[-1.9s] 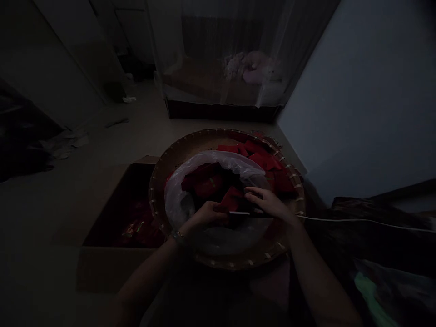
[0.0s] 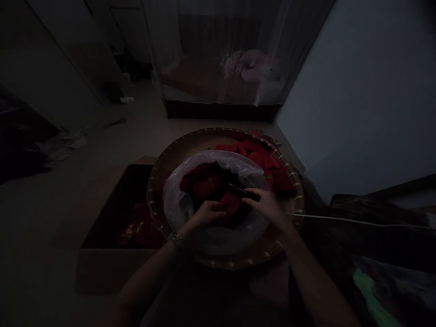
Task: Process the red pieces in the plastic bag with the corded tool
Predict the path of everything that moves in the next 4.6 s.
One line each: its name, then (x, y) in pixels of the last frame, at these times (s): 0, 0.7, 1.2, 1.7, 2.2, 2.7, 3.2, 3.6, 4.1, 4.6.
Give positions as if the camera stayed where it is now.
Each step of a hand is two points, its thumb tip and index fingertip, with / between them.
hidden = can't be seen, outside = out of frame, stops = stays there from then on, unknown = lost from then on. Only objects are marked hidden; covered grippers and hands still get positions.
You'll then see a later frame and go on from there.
black corded heat sealer: (248, 193) (254, 188) (258, 208) stops
red foil pouch: hidden hidden hidden hidden hidden (199, 185) (218, 193) (219, 197) (219, 198) (223, 197)
left hand: (229, 215)/(229, 211) (228, 213)/(226, 210) (228, 214)/(226, 211) (227, 222)/(227, 219) (204, 194)/(205, 187) (204, 186)/(205, 185) (217, 194)/(220, 193) stops
right hand: (244, 199)/(243, 190) (248, 192)/(251, 186) (249, 193)/(246, 191) (239, 191)/(246, 199) (240, 186)/(234, 194) (233, 194)/(230, 200) (229, 196)/(225, 188) (226, 196)/(226, 181) (224, 197)/(221, 193) (225, 197)/(222, 195)

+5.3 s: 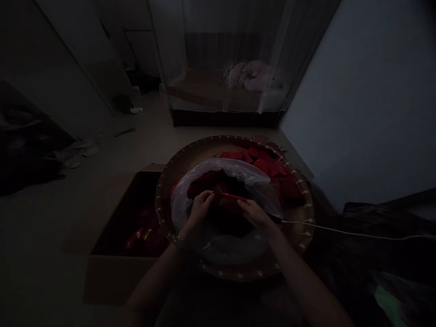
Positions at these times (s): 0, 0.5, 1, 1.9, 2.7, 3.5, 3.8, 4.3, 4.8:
red foil pouch: (229, 202) (230, 205) (230, 206) (218, 203) stops
left hand: (215, 195)/(216, 196) (215, 198)/(216, 191) (222, 213)/(226, 197) (219, 211)/(220, 198) stops
right hand: (237, 201)/(229, 200) (238, 197)/(228, 200) (240, 197)/(224, 205) (231, 198)/(227, 184) (232, 193)/(229, 187) (239, 188)/(240, 182) (233, 193)/(233, 186) (228, 199)/(223, 190) (225, 200)/(220, 198)

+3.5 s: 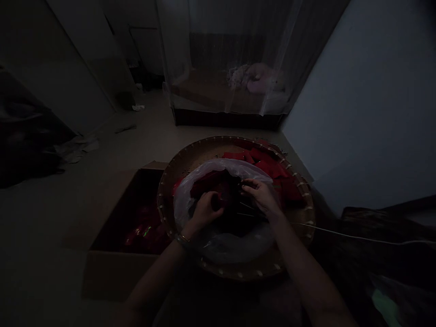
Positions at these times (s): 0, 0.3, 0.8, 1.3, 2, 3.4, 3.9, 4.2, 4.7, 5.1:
black corded heat sealer: (258, 213) (258, 213) (258, 213) (258, 213) (258, 213) (258, 213) (258, 213) (266, 215) (265, 199) (258, 203)
red foil pouch: (217, 202) (217, 201) (218, 202) (219, 202) (219, 202) (231, 210) (230, 212) (232, 210) (230, 202) (238, 209)
left hand: (221, 207)/(219, 195) (221, 208)/(219, 196) (222, 208)/(219, 196) (222, 208)/(220, 197) (222, 209)/(219, 196) (229, 222)/(229, 214) (230, 222)/(231, 218) (230, 217)/(229, 212) (231, 210)/(229, 202) (242, 215)/(238, 210)
right hand: (242, 188)/(242, 182) (236, 192)/(236, 186) (231, 198)/(226, 189) (227, 199)/(223, 197) (227, 201)/(226, 194) (231, 194)/(235, 202) (231, 195)/(230, 201) (246, 215)/(243, 200) (259, 205)/(259, 194) (250, 205)/(249, 196)

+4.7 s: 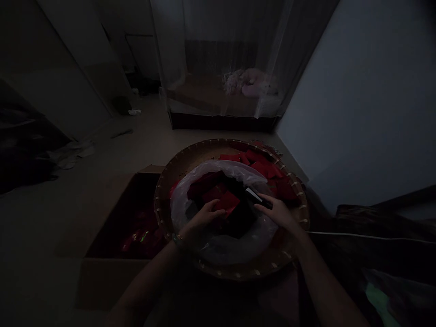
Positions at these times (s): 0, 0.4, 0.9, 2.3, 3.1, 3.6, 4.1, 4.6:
black corded heat sealer: (261, 200) (254, 203) (256, 208) (259, 202) (263, 209) stops
red foil pouch: (227, 203) (234, 210) (235, 212) (232, 206) (238, 212) hidden hidden hidden
red foil pouch: hidden hidden hidden hidden hidden hidden (202, 193) (223, 205)
left hand: (228, 211)/(226, 204) (238, 215)/(235, 211) (238, 216)/(236, 211) (233, 217)/(230, 216) (234, 225)/(232, 223) (212, 198)/(213, 194) (206, 200)/(209, 198) (219, 201)/(221, 196)
right hand: (255, 205)/(255, 195) (246, 206)/(245, 197) (246, 206)/(245, 199) (254, 207)/(254, 202) (245, 191)/(250, 203) (241, 210)/(241, 204) (248, 221)/(244, 203) (232, 203)/(226, 196)

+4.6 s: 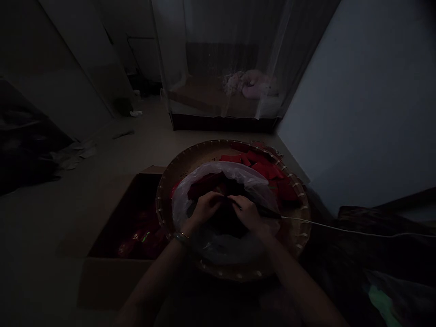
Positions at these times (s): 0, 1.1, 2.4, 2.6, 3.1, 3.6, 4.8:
red foil pouch: (224, 205) (225, 209) (226, 211) (226, 214) (230, 208) (221, 204) (219, 206)
left hand: (220, 202)/(222, 196) (223, 205)/(225, 201) (228, 215)/(229, 200) (228, 221)/(233, 206) (221, 215)/(227, 200) (220, 212)/(224, 194) (219, 211)/(221, 197)
right hand: (234, 204)/(228, 196) (229, 204)/(227, 204) (230, 208)/(224, 210) (230, 208)/(221, 211) (241, 194)/(233, 205) (232, 204)/(225, 194) (231, 202)/(225, 195)

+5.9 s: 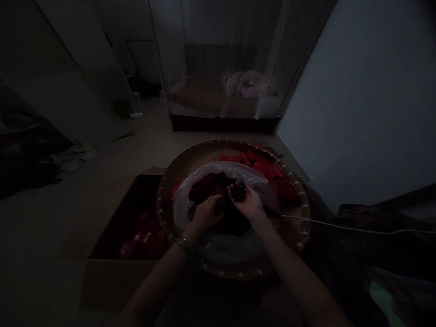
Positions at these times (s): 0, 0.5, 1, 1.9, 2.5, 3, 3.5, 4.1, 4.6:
handful of dark tea leaves: (238, 193) (231, 195) (226, 198) hidden hidden hidden hidden hidden hidden
right hand: (244, 184)/(237, 184) (240, 186)/(230, 183) (231, 191)/(221, 185) (232, 200)/(224, 198) (226, 207)/(224, 200) (224, 206)/(222, 203) (227, 199)/(224, 201) (229, 208)/(225, 207) (231, 204)/(225, 200)

